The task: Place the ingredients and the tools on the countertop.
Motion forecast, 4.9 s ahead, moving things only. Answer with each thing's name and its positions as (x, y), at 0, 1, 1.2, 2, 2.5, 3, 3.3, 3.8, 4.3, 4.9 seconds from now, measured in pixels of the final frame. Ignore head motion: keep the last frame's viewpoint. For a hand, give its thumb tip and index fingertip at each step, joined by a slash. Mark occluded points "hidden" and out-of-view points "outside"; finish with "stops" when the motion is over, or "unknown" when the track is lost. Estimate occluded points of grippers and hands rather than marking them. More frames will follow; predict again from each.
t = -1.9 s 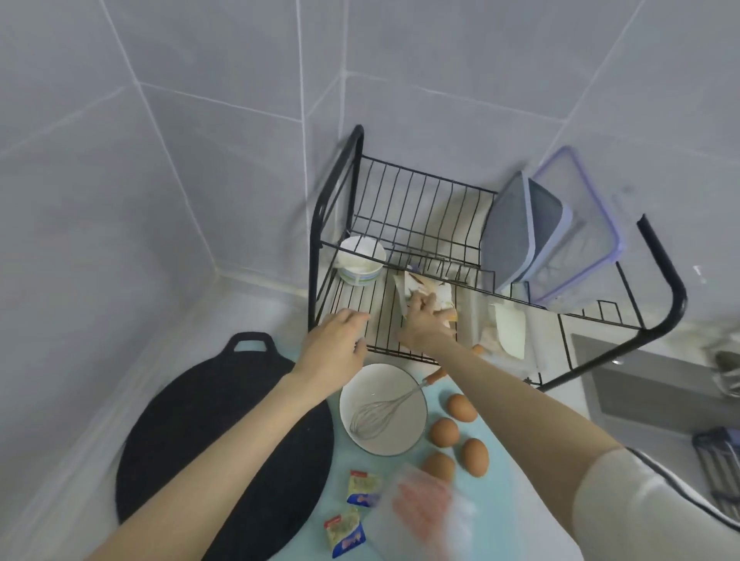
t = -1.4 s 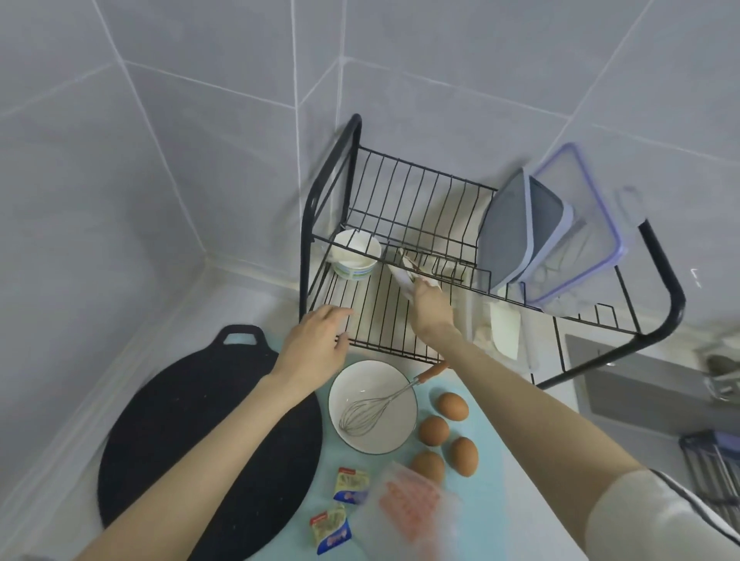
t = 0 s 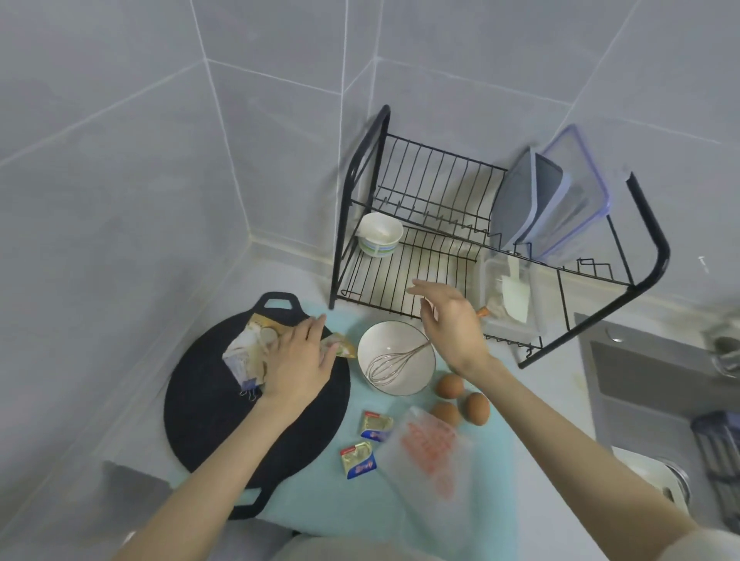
large shredded coconut packet: (333, 346) (299, 365) stops
cream plastic spatula: (515, 294) (510, 282) (513, 278) (436, 386) (406, 407) (409, 469) (413, 472) (438, 496) (443, 505) (451, 525)
clear plastic bag of pink diced food: (429, 459) (429, 459) (429, 459) (429, 459) (429, 459) (429, 458) (448, 457) (504, 534) (489, 523) (490, 524)
left hand: (334, 342)/(319, 313) (429, 301)/(432, 280) (420, 298)/(424, 276) (397, 372)/(415, 345) (367, 432)/(363, 421) (389, 511)/(383, 506) (392, 515)/(391, 523) (411, 531)/(401, 523) (435, 552)/(407, 516) (390, 446)/(375, 418)
right hand: (429, 305)/(409, 292) (501, 296)/(519, 279) (503, 291)/(521, 277) (446, 420)/(446, 366) (451, 428)/(451, 387) (453, 456)/(463, 441) (478, 459)/(476, 448) (524, 506)/(522, 501) (517, 523)/(519, 473) (506, 438)/(496, 418)

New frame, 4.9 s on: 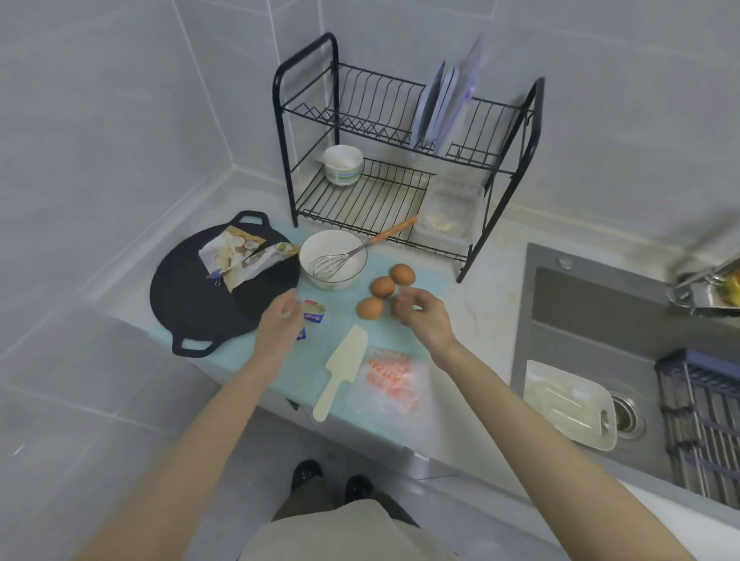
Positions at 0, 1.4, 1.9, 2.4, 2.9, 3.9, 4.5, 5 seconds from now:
white bowl with dark rim: (333, 258) (335, 261) (399, 269) (463, 307) (471, 302) (478, 305) stops
wire whisk with wooden handle: (362, 246) (362, 246) (435, 264) (500, 307) (504, 302) (515, 303) stops
left hand: (299, 302)/(295, 287) (322, 267)/(317, 264) (383, 273)/(378, 266) (448, 309)/(443, 304) (457, 304)/(449, 300) (339, 286)/(342, 272) (224, 262)/(226, 251) (228, 275)/(238, 268)
right hand: (399, 306)/(396, 293) (354, 247)/(366, 254) (424, 265)/(425, 266) (488, 305)/(488, 308) (497, 299)/(500, 301) (412, 284)/(413, 281) (283, 255)/(301, 254) (278, 258)/(293, 261)

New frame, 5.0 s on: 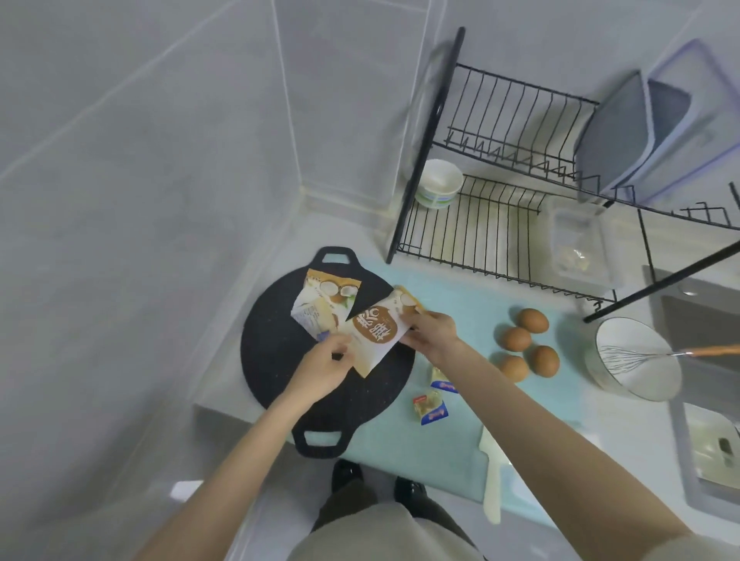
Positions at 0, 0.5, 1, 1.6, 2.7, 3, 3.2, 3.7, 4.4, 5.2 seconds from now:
large shredded coconut packet: (379, 327) (452, 292) (488, 285) (457, 287) (465, 280) stops
folded coconut packet with blue clip: (325, 303) (325, 303) (325, 303) (325, 303) (325, 303) (340, 302) (335, 305) (361, 302) (457, 318) (453, 314)
left hand: (353, 350)/(353, 334) (402, 294)/(424, 309) (468, 255)/(472, 255) (452, 262)/(453, 238) (414, 290)/(406, 270) (339, 296)/(331, 278) (329, 304)/(310, 284) (339, 316)/(329, 278) (453, 316)/(449, 304) (441, 304)/(434, 290)
right hand: (400, 318)/(408, 316) (481, 297)/(490, 299) (523, 311)/(543, 299) (478, 293)/(476, 296) (479, 290)/(483, 283) (391, 308)/(387, 302) (363, 313)/(374, 301) (379, 300)/(383, 296) (493, 314)/(493, 315) (484, 307)/(486, 300)

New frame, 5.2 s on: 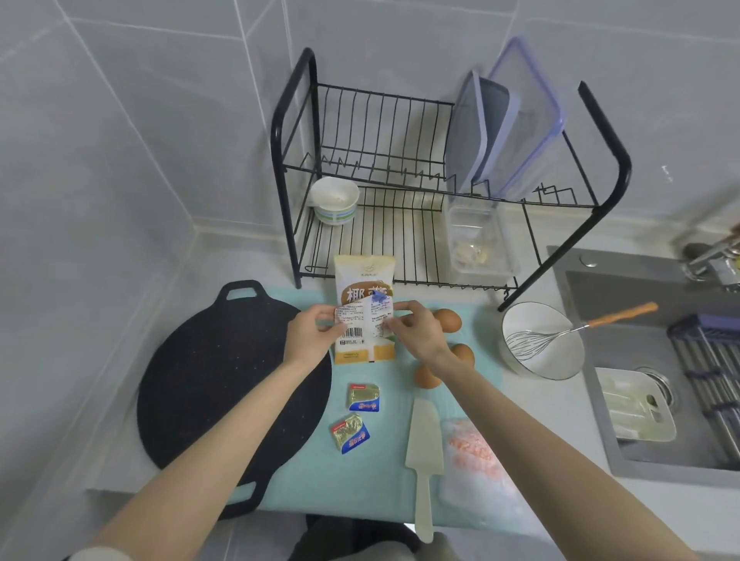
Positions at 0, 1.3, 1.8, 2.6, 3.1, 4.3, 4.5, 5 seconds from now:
folded coconut packet with blue clip: (364, 330) (363, 345) stops
small gold and blue butter pack: (363, 397) (363, 397) (363, 397) (363, 397) (361, 399) hidden hidden (375, 423)
small gold and blue butter pack: (349, 433) (349, 433) (349, 433) (349, 433) (353, 439) (350, 465) stops
left hand: (345, 324)/(338, 310) (297, 451)/(277, 399) (278, 462)/(273, 413) (315, 453)/(304, 403) (354, 454)/(352, 416) (409, 425)/(394, 391) (436, 402)/(420, 368) (432, 354)/(423, 329)
right hand: (388, 319)/(392, 310) (306, 410)/(311, 391) (298, 414)/(301, 400) (371, 405)/(361, 387) (368, 408)/(366, 388) (466, 386)/(453, 371) (478, 370)/(465, 356) (456, 329)/(438, 309)

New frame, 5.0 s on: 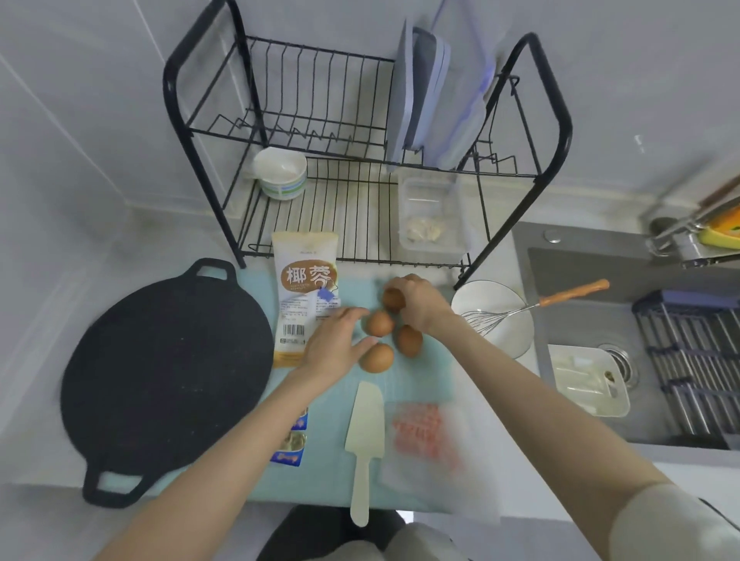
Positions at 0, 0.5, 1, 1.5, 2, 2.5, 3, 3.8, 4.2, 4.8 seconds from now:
cream plastic spatula: (365, 437) (365, 437) (365, 437) (365, 437) (365, 437) (365, 437) (365, 437) (365, 437) (363, 458) (361, 428)
brown egg: (394, 297) (408, 300) (407, 306) stops
brown egg: (378, 323) (382, 321) (380, 309) stops
brown egg: (376, 357) (376, 357) (376, 357) (376, 357) (377, 357) (379, 350) (379, 333) stops
left hand: (375, 336)/(368, 310) (390, 332)/(386, 313) (386, 319)/(382, 301) (383, 321)/(378, 299) (383, 371)/(376, 332) (384, 366)/(382, 340) (384, 348)/(383, 320) (382, 354)/(375, 325) (387, 449)/(391, 397) (372, 440)/(378, 393)
right hand: (405, 309)/(389, 288) (411, 310)/(404, 289) (406, 308)/(405, 292) (408, 307)/(407, 291) (410, 348)/(409, 320) (407, 347)/(401, 328) (404, 340)/(400, 328) (412, 358)/(408, 345) (424, 436)/(424, 395) (454, 402)/(445, 390)

